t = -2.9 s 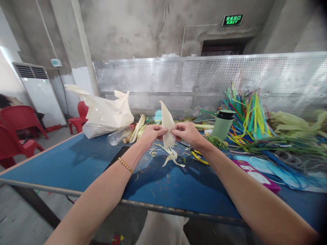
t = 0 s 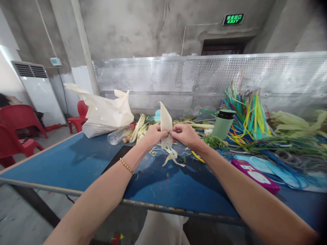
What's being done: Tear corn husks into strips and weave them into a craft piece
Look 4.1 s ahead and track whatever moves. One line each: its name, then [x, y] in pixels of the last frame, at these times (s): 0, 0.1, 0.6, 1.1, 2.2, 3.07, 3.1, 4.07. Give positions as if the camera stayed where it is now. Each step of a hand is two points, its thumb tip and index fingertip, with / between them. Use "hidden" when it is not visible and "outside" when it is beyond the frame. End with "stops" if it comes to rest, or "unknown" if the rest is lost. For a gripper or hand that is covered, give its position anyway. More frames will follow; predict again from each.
wide pale corn husk: [166, 127] [166, 127] [166, 127] [165, 124] [141, 128] stops
left hand: [168, 134]/[169, 134] [168, 135]/[169, 134] [170, 134]/[171, 133] [170, 130]/[168, 130] [166, 125]/[165, 132] [165, 132]/[166, 129] [166, 130]/[167, 129] [172, 125]/[174, 129]
right hand: [171, 135]/[173, 136] [170, 135]/[173, 136] [170, 135]/[173, 135] [171, 131]/[173, 133] [170, 129]/[174, 129] [170, 142]/[172, 144] [170, 139]/[172, 141] [171, 124]/[172, 127]

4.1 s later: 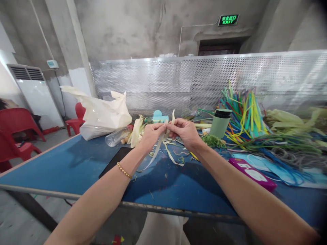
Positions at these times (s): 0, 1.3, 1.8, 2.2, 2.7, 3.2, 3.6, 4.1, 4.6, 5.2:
bunch of narrow corn husk strips: [163, 133] [164, 136] [164, 135] [163, 135] [171, 133] [177, 125] [177, 125] [178, 124] [173, 126] [154, 134]
left hand: [169, 125]/[171, 130] [166, 128]/[166, 130] [169, 127]/[171, 127] [169, 126]/[171, 128] [176, 137]/[179, 140] [173, 135]/[176, 139] [172, 136]/[174, 141] [171, 137]/[169, 144] [170, 125]/[174, 125] [160, 120]/[160, 124]
right hand: [168, 125]/[169, 128] [162, 129]/[167, 137] [161, 128]/[168, 138] [167, 125]/[170, 129] [178, 115]/[178, 120] [187, 110]/[188, 116] [189, 109]/[190, 113] [191, 109]/[191, 115] [177, 116]/[177, 121] [168, 133]/[171, 137]

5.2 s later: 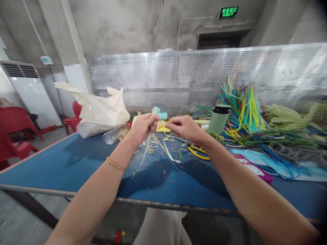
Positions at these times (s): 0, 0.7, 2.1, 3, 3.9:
bunch of narrow corn husk strips: [152, 131] [157, 139] [161, 135] [164, 131] [165, 134]
left hand: [158, 116]/[158, 121] [168, 130]/[165, 136] [169, 125]/[172, 132] [171, 125]/[175, 132] [175, 127]/[179, 132]
right hand: [166, 129]/[169, 134] [170, 140]/[167, 145] [169, 120]/[171, 123] [170, 117]/[172, 121] [176, 115]/[175, 119]

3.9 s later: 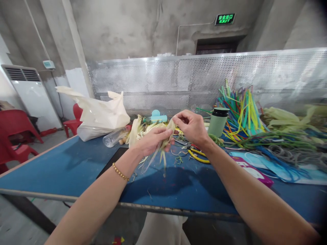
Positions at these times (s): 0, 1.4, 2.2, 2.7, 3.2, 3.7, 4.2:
bunch of narrow corn husk strips: [165, 137] [170, 132] [167, 130] [167, 126] stops
left hand: [174, 130]/[179, 135] [169, 124]/[177, 128] [172, 130]/[173, 136] [170, 128]/[170, 134] [171, 128]/[171, 134] [171, 129]/[172, 135] [170, 128]/[169, 134]
right hand: [175, 118]/[174, 122] [175, 118]/[176, 123] [176, 116]/[175, 120] [173, 117]/[173, 113] [174, 117]/[175, 112] [176, 115]/[177, 112] [176, 115]/[177, 115]

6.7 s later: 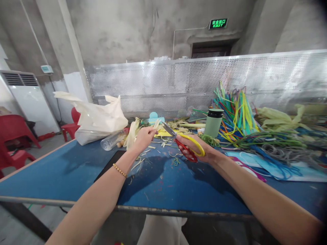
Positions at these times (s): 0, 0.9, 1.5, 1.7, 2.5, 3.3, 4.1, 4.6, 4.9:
bunch of narrow corn husk strips: [155, 127] [160, 126] [168, 131] [169, 132] [170, 137] [169, 136] [161, 131] [160, 131] [157, 130]
yellow and red handled scissors: [183, 142] [186, 148] [187, 152] [187, 152] [187, 152] [187, 152] [187, 152] [186, 148] [187, 135]
left hand: [156, 131]/[157, 136] [161, 131]/[161, 137] [171, 136]/[165, 145] [171, 135]/[172, 144] [174, 140]/[169, 148] [175, 138]/[165, 148] [168, 132]/[169, 136] [164, 131]/[166, 134] [163, 129]/[163, 132]
right hand: [175, 135]/[181, 145] [184, 146]/[187, 146] [175, 130]/[176, 132] [176, 130]/[176, 132] [176, 131]/[176, 133] [175, 131]/[175, 135] [182, 141]/[184, 145] [189, 148]/[188, 145] [180, 136]/[180, 136]

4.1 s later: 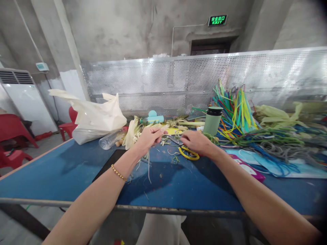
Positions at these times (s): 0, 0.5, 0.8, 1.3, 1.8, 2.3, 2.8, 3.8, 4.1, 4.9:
yellow and red handled scissors: [186, 150] [186, 146] [186, 133] [184, 142] [183, 142] [187, 149] stops
left hand: [167, 130]/[168, 134] [163, 129]/[165, 132] [162, 128]/[162, 131] [164, 130]/[164, 133] [164, 130]/[165, 133] [163, 126]/[163, 131] [162, 123]/[161, 129] [166, 130]/[168, 134] [166, 129]/[168, 135] [168, 132]/[167, 137]
right hand: [181, 139]/[183, 143] [189, 146]/[187, 143] [180, 134]/[180, 134] [172, 143]/[173, 141] [172, 141]/[174, 143] [186, 148]/[188, 147] [163, 125]/[165, 129] [167, 130]/[166, 132] stops

